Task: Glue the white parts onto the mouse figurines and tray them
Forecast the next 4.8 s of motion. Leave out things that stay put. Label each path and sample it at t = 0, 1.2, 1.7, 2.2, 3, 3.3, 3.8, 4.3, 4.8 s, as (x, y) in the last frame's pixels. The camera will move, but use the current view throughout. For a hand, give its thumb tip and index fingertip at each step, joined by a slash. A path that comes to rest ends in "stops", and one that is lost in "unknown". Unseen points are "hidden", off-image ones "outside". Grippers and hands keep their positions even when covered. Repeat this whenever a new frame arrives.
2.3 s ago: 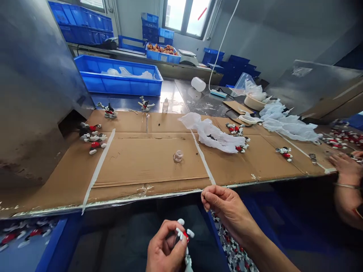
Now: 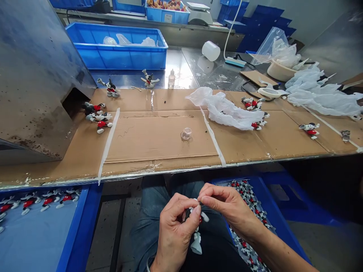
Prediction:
mouse figurine with red shorts: (196, 221) (185, 205) hidden hidden (174, 211) (178, 215) (180, 226) stops
tiny dark figurine part: hidden hidden hidden hidden (196, 136) (195, 186) (190, 215) (187, 215) (187, 215)
left hand: (200, 206)/(204, 209) (192, 220)/(183, 198) unknown
right hand: (201, 195)/(201, 207) (199, 203)/(203, 210) (201, 132)/(200, 137) (191, 127)/(190, 132) (196, 134)/(198, 140) (196, 179)/(198, 187) (191, 207)/(192, 219) (188, 208)/(190, 220) (188, 208)/(189, 221)

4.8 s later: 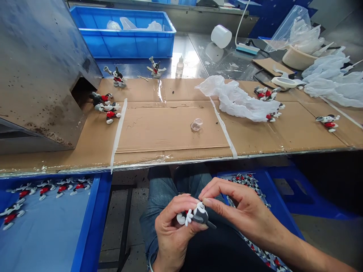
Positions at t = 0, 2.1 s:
mouse figurine with red shorts: (196, 215) (12, 221)
left hand: (208, 224)/(198, 210) (22, 211)/(19, 212)

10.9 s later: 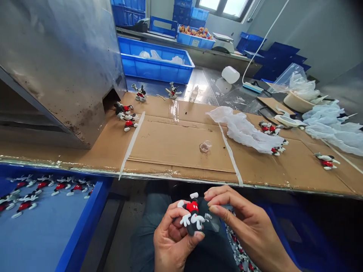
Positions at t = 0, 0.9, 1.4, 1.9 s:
mouse figurine with red shorts: (193, 212) (190, 226) stops
tiny dark figurine part: (208, 207) (199, 218) stops
left hand: (203, 233)/(189, 217) (207, 238)/(192, 228) stops
right hand: (212, 203)/(211, 210) (201, 213)/(201, 225) (200, 213)/(200, 226) (200, 214)/(202, 229)

